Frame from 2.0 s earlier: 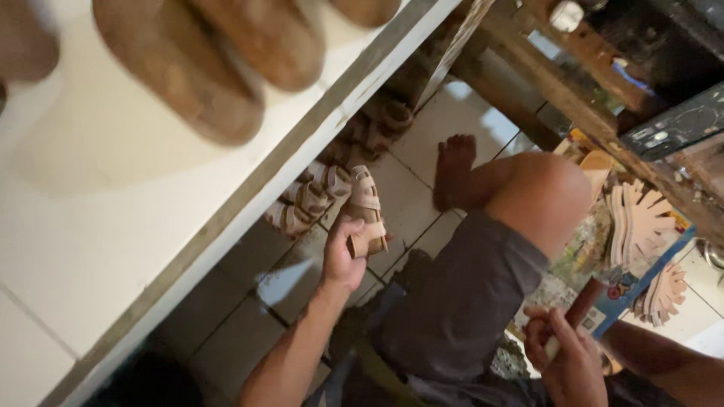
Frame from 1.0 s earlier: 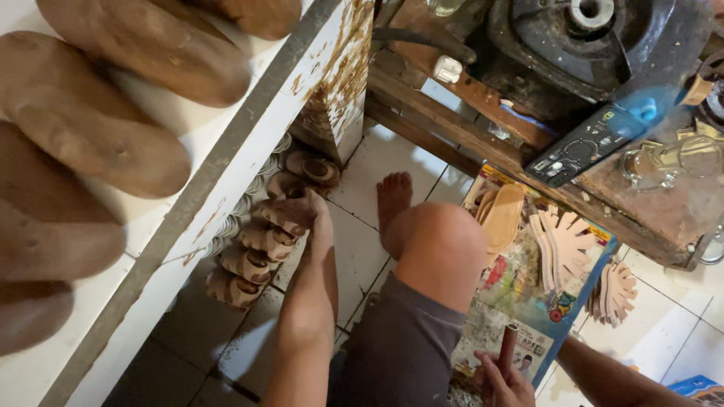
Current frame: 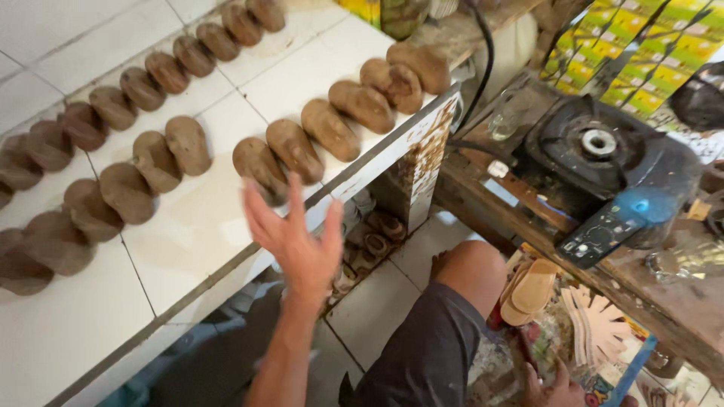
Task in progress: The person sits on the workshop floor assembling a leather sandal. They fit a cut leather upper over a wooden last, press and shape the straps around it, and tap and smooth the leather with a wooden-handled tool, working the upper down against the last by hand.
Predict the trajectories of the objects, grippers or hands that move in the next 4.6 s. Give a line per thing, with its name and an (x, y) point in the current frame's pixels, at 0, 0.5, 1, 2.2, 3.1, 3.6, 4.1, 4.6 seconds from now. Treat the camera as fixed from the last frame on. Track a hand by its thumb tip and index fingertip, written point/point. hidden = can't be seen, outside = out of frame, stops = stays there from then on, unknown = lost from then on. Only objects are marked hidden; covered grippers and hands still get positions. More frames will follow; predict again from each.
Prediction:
maroon-handled tool with white tip: (528, 353) (550, 368) (568, 383) outside stops
wooden shoe last: (259, 170) (253, 161) (462, 328) outside (585, 370) (605, 404) outside outside
wooden shoe last: (295, 150) (289, 152) (493, 332) (556, 396) stops
tan oval insole: (533, 287) (533, 287) (533, 287) (541, 308) (542, 342) (594, 373) (604, 384) outside
left hand: (341, 206)/(300, 182) (254, 163)/(243, 156) (429, 324)/(438, 316) (559, 314)/(581, 315) (541, 341)/(544, 320) outside/(591, 347) outside/(601, 354) outside
right hand: (520, 342)/(563, 332) (541, 351)/(567, 344) (552, 397)/(579, 396) outside/(548, 390) (568, 398)/(599, 378) outside outside outside

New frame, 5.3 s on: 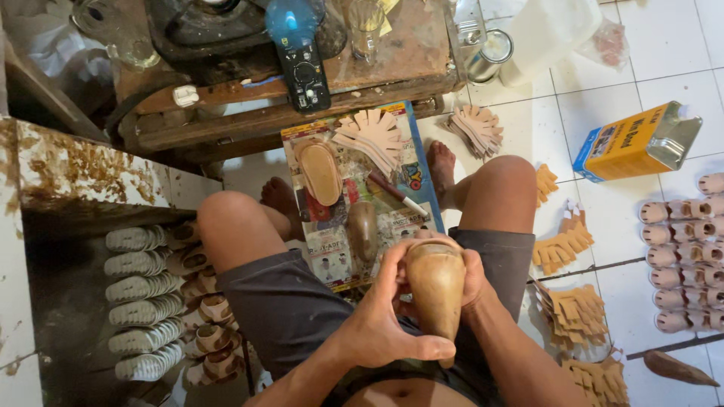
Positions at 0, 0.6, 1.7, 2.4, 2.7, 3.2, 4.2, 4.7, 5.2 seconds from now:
wooden shoe last: (437, 294) (404, 231) (376, 177) (376, 149) (386, 184) (358, 190) (385, 329) (393, 361) (396, 392)
tan oval insole: (432, 266) (387, 212) hidden hidden hidden (380, 221) hidden hidden hidden
beige fan-shaped leather upper: (370, 138) (370, 138) (369, 127) (454, 125) (444, 172) (429, 188) (381, 289) (385, 321) (384, 353)
left hand: (442, 345)/(416, 237) (426, 280)/(369, 195) (393, 186)/(361, 153) (387, 150)/(355, 125) (403, 227)/(353, 149) (374, 216)/(331, 161) (398, 361)/(380, 260) (403, 399)/(391, 295) outside/(383, 327)
right hand: (473, 250)/(416, 242) (411, 265)/(438, 234) (368, 141)/(372, 132) (460, 156)/(457, 139) (403, 233)/(426, 197) (433, 229)/(439, 199) (392, 312)/(378, 268) (396, 342)/(379, 306) (399, 386)/(377, 345)

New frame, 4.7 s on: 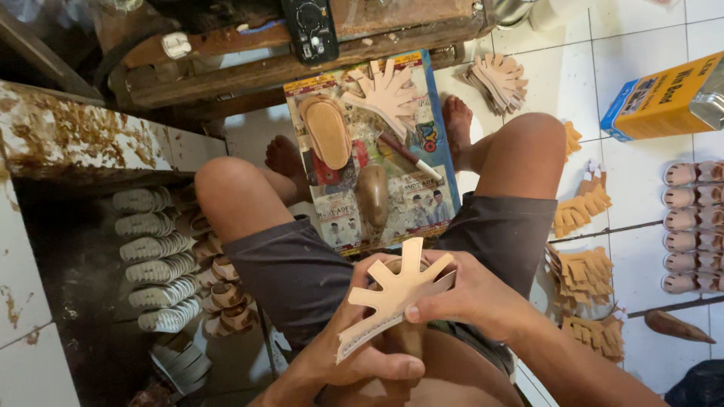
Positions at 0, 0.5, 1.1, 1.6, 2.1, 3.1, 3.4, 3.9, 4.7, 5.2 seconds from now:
wooden shoe last: (405, 330) (407, 359) (408, 372) (409, 378) (407, 378) (407, 378) (407, 379) (399, 395) (392, 397) outside
tan oval insole: hidden hidden hidden hidden hidden hidden hidden hidden (377, 339) (370, 359)
beige fan-shaped leather upper: (398, 294) (398, 330) (404, 332) (402, 336) (402, 332) (404, 336) (402, 338) (377, 352) (367, 355) (345, 370)
left hand: (415, 368)/(403, 264) (416, 399)/(395, 294) (402, 358)/(397, 316) (398, 363)/(392, 321) (401, 363)/(393, 319) (401, 367)/(392, 322) (396, 368)/(390, 323) (375, 383)/(360, 330) (362, 381)/(349, 325) (330, 403)/(322, 342)
right hand: (409, 312)/(390, 274) (412, 355)/(388, 313) (415, 361)/(392, 323) (414, 361)/(398, 329) (412, 356)/(396, 317) (416, 361)/(394, 316) (417, 366)/(394, 308) (423, 358)/(410, 351) (417, 351)/(405, 354) (403, 361)/(396, 361)

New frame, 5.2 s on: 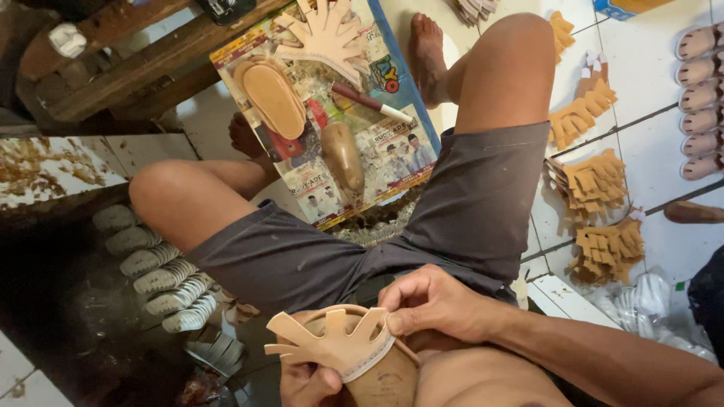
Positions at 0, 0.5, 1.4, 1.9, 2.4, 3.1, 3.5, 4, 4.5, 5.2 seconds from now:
wooden shoe last: (379, 371) (381, 378) (428, 345) (406, 321) (412, 337) (450, 349) (449, 366) (386, 346) (393, 350) (396, 356)
tan oval insole: (368, 326) (364, 328) hidden hidden (381, 332) (453, 330) hidden hidden hidden hidden
beige fan-shaped leather upper: (340, 345) (346, 354) (437, 293) (403, 262) (414, 285) (466, 356) (459, 381) (378, 305) (392, 317) (393, 325)
left hand: (332, 378)/(317, 318) (347, 391)/(333, 331) (409, 319)/(398, 304) (368, 278)/(384, 265) (374, 297)/(382, 295) (402, 341)/(416, 306) (417, 372)/(443, 325) (378, 321)/(369, 287) (391, 329)/(383, 298) (390, 337)/(377, 299)
right hand: (394, 325)/(389, 325) (388, 346)/(311, 261) (456, 312)/(426, 274) (416, 278)/(389, 241) (433, 289)/(398, 265) (485, 348)/(448, 323) (482, 382)/(450, 369) (389, 334)/(354, 258) (377, 276)/(390, 278) (404, 286)/(391, 270)

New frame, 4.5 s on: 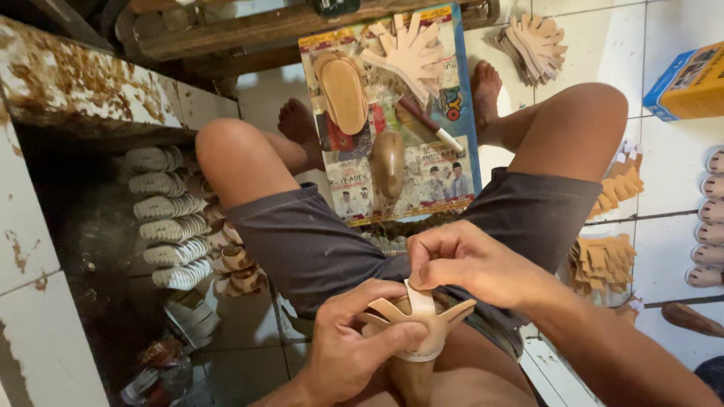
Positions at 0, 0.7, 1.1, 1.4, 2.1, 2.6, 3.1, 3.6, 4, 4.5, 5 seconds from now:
wooden shoe last: (414, 354) (414, 361) (418, 362) (420, 377) (399, 362) (398, 369) (402, 378) (406, 361) (407, 362) (413, 373) (415, 357)
beige fan-shaped leather upper: (421, 322) (421, 329) (421, 336) (424, 379) (387, 331) (382, 335) (389, 353) (404, 333) (404, 336) (413, 355) (418, 330)
left hand: (417, 333)/(414, 303) (413, 341)/(406, 302) (413, 356)/(408, 315) (416, 396)/(412, 346) (373, 334)/(374, 297) (366, 342)/(364, 303) (378, 366)/(380, 317) (392, 339)/(394, 302) (395, 343)/(395, 303) (407, 371)/(406, 321) (414, 351)/(394, 269)
right hand: (416, 280)/(427, 285) (441, 296)/(437, 276) (445, 320)/(433, 299) (459, 377)/(438, 347) (432, 312)/(410, 288) (419, 307)/(416, 307) (420, 324)/(378, 272) (448, 318)/(432, 293) (428, 299)/(429, 304) (435, 322)/(429, 324) (449, 330)/(432, 245)

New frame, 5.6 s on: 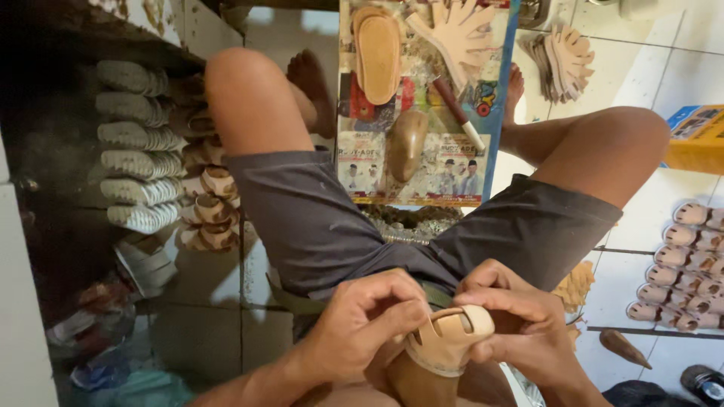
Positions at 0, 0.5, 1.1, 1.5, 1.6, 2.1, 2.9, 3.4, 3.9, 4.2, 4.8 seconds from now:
wooden shoe last: (433, 367) (439, 360) (438, 370) (440, 348) (443, 341) (427, 292) (419, 179) hidden hidden hidden (505, 189)
beige fan-shaped leather upper: (445, 339) (450, 334) (443, 358) (452, 328) (449, 322) (441, 259) (431, 169) hidden hidden hidden (520, 173)
tan leather strap piece: hidden hidden hidden hidden hidden hidden (636, 227) (630, 218) (617, 224) (638, 261) outside
left hand: (420, 313)/(422, 317) (430, 310)/(452, 267) (418, 337)/(431, 314) (435, 321)/(442, 300) (424, 337)/(424, 306) (414, 301)/(422, 214) (431, 200)/(444, 158) (448, 177)/(462, 149) (534, 209)/(547, 197) (589, 224)/(597, 219) (556, 239)/(558, 246)
right hand: (473, 356)/(461, 301) (468, 356)/(462, 302) (455, 385)/(443, 327) (454, 358)/(466, 267) (447, 351)/(459, 256) (439, 276)/(458, 210) (571, 193)/(581, 191) (617, 201)/(634, 206) (586, 218)/(580, 217) (634, 248)/(623, 245) outside

